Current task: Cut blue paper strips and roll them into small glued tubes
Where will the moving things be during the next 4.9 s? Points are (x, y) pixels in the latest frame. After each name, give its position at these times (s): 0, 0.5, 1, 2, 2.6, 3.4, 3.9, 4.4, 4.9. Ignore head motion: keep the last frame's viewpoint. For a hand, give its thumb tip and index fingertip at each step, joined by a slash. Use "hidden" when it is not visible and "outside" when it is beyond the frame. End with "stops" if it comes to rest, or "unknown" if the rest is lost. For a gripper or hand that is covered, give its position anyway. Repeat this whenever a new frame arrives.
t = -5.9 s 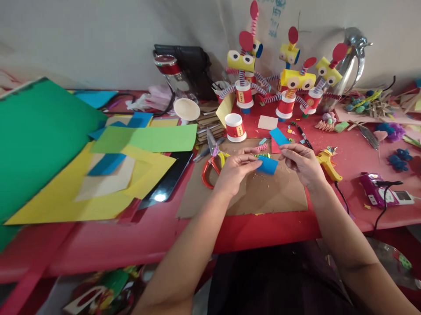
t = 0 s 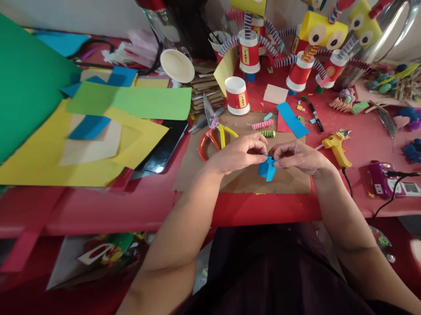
blue paper strip tube: (267, 169) (268, 168) (269, 167) (270, 168) (271, 167) (271, 166) (270, 162) (270, 152) (270, 142)
left hand: (269, 159)/(263, 162) (270, 160)/(264, 163) (271, 159)/(265, 162) (271, 160)/(266, 164) (269, 161)/(265, 163) (269, 160)/(265, 162) (269, 156)/(267, 158) (272, 147)/(266, 149) (269, 140)/(264, 141)
right hand: (272, 166)/(279, 166) (271, 163)/(278, 165) (272, 162)/(278, 163) (272, 162)/(278, 164) (272, 161)/(278, 163) (271, 160)/(277, 159) (271, 157)/(275, 154) (273, 152)/(273, 139) (270, 151)/(271, 135)

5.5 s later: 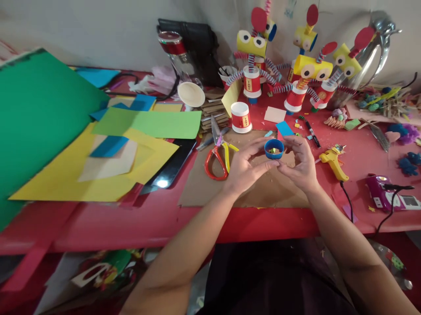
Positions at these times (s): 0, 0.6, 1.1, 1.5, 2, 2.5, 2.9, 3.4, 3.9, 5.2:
blue paper strip tube: (274, 149) (277, 163) (268, 153) (255, 142) (265, 147) (267, 147) stops
left hand: (281, 162)/(278, 144) (275, 163)/(282, 150) (273, 158)/(270, 146) (257, 141)/(254, 142) (267, 146)/(263, 148) (270, 148)/(265, 147) (270, 149)/(267, 148) (270, 148)/(266, 147) (270, 148)/(265, 146) (276, 153)/(268, 146)
right hand: (273, 161)/(281, 139) (278, 166)/(279, 151) (277, 164)/(280, 143) (277, 154)/(274, 153) (269, 155)/(266, 159) (271, 155)/(269, 158) (271, 156)/(270, 159) (275, 150)/(272, 154) (272, 154)/(270, 156) (269, 157)/(271, 161)

